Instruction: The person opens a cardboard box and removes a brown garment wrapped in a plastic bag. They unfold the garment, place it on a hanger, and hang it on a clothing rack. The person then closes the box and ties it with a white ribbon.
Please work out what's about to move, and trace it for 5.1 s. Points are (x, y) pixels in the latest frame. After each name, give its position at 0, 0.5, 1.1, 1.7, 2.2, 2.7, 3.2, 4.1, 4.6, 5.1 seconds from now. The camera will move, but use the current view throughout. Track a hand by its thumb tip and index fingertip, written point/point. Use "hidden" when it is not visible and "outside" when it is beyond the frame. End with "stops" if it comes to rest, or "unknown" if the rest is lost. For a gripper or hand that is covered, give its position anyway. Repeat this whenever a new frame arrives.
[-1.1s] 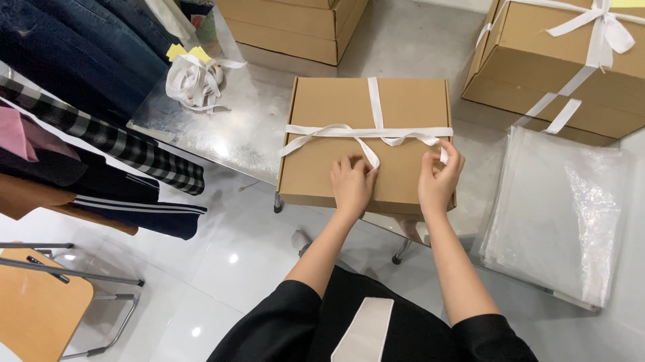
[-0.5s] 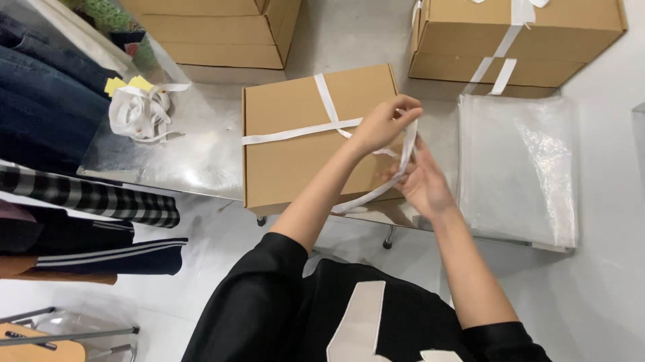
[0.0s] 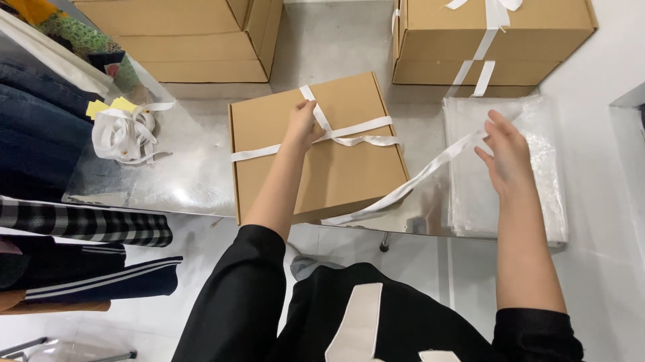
flat brown cardboard box: (317, 149) (316, 149) (316, 146) (345, 142) (361, 163) (350, 184) (348, 152) (294, 132) (205, 223) (205, 223)
white ribbon: (331, 134) (331, 131) (298, 145) (298, 145) (329, 150) (299, 186) (149, 245) outside outside outside
left hand: (313, 106)/(315, 103) (302, 76)/(307, 78) (242, 179)/(237, 181) (294, 195)/(272, 204) (310, 161)/(312, 150) (308, 151)/(300, 153) (73, 269)/(79, 264) (52, 329)/(67, 323) outside outside
right hand: (489, 124)/(489, 113) (380, 170)/(403, 148) (392, 201)/(404, 176) (384, 159)/(425, 169) (410, 160)/(441, 153) (402, 161)/(412, 128) (407, 118)/(394, 99) (328, 164)/(333, 162) (145, 293)/(147, 282) outside

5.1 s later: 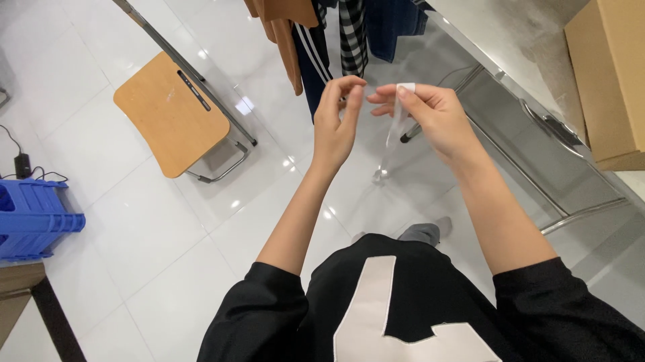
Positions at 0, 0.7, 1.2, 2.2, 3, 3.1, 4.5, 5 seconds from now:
white ribbon: (396, 123) (402, 136) (423, 155) (505, 160) (490, 178) (472, 178) outside outside
left hand: (357, 88)/(365, 82) (414, 101)/(438, 100) (385, 100)/(416, 101) (488, 95)/(527, 112) (496, 177)/(507, 185) (497, 169)/(509, 170) outside outside
right hand: (395, 90)/(376, 89) (424, 105)/(394, 114) (433, 156)/(402, 170) (530, 170)/(459, 191) (519, 142)/(472, 140) (479, 159)/(455, 156) outside outside

